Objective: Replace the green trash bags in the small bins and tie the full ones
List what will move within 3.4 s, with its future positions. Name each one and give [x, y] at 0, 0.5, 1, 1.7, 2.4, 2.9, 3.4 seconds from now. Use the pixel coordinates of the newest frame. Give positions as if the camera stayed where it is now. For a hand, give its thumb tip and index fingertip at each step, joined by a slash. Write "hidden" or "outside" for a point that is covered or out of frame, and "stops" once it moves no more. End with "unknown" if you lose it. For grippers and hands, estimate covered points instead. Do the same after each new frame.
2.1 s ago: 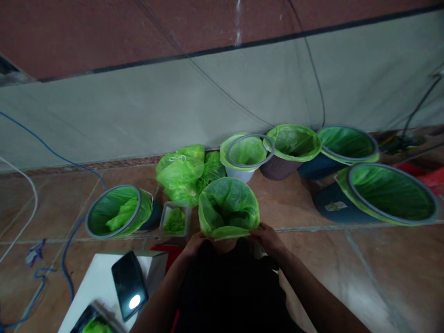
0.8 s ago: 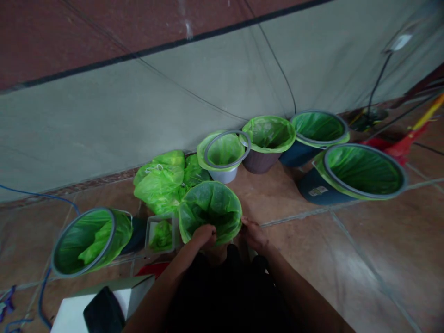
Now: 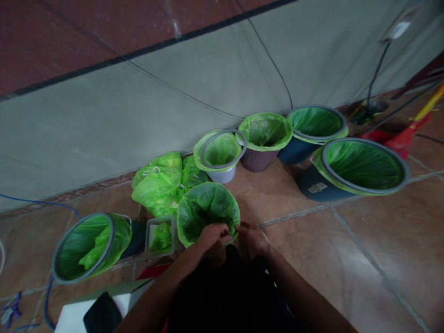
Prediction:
left hand: [230, 238]/[228, 238] [220, 243]/[218, 243] [207, 246]/[211, 223] [206, 234]/[209, 235] [221, 225]/[223, 228] [230, 221]/[225, 210] [222, 238]/[224, 227]
right hand: [235, 227]/[235, 223] [240, 212]/[238, 213] [233, 220]/[231, 221] [230, 221]/[231, 222] [232, 207]/[233, 209] [232, 199]/[232, 204] [230, 201]/[231, 204]

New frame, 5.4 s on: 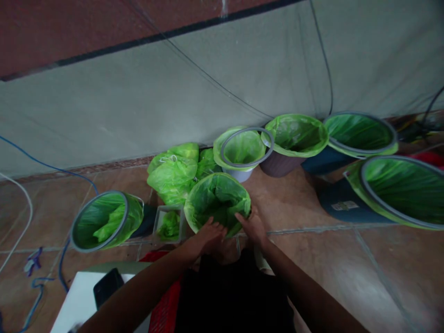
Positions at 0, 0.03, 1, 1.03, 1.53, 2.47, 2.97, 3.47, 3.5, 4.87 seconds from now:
small waste bin: [219, 213] [219, 213] [219, 213] [219, 213] [218, 215] [227, 209] [230, 209] [227, 214] stops
green trash bag: [217, 204] [217, 205] [216, 203] [216, 203] [216, 207] [227, 201] [230, 201] [226, 208] stops
right hand: [238, 214]/[246, 207] [239, 215]/[248, 208] [246, 211]/[246, 210] [246, 210]/[246, 210] [241, 187]/[242, 181] [251, 200]/[256, 197] [245, 169]/[244, 174] [240, 187]/[238, 177] [239, 185]/[238, 177] [261, 169]/[261, 173]

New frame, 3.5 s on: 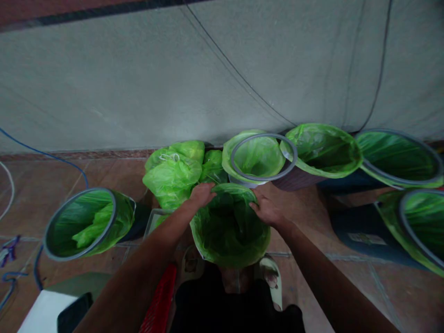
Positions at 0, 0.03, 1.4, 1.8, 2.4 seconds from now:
gray plastic bin ring: [264, 157] [264, 157] [269, 164] [241, 224] [238, 217]
left hand: [217, 196]/[214, 188] [218, 196]/[215, 187] [197, 205]/[201, 201] unknown
right hand: [250, 203]/[248, 190] [250, 200]/[248, 190] [284, 190]/[283, 195] [270, 245]/[267, 254] [269, 233]/[272, 227]

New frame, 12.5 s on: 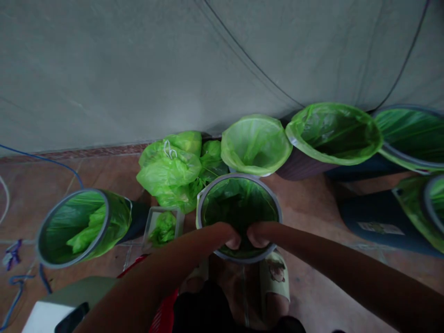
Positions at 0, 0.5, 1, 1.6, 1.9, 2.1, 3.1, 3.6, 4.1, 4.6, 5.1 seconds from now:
small waste bin: [239, 219] [239, 219] [242, 228] [248, 230] [248, 231] [254, 234] stops
green trash bag: hidden [242, 222] [244, 227] [251, 229] [252, 230] [258, 233] [256, 230] stops
gray plastic bin ring: [239, 217] [239, 217] [244, 228] [251, 230] [252, 231] [258, 234] [256, 231] stops

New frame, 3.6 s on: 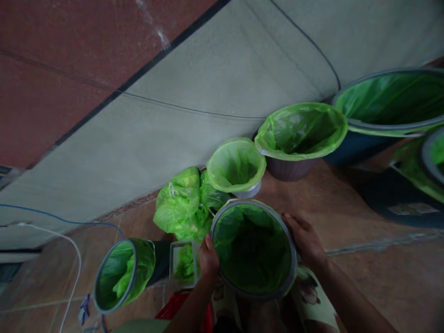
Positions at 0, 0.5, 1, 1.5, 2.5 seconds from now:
left hand: [208, 236]/[216, 239] [209, 236]/[217, 237] [208, 230]/[214, 233] [216, 241]/[210, 238] [220, 247]/[215, 242]
right hand: [284, 215]/[280, 218] [283, 212]/[280, 210] [277, 218]/[279, 215] [262, 211]/[270, 202] [264, 211]/[270, 210]

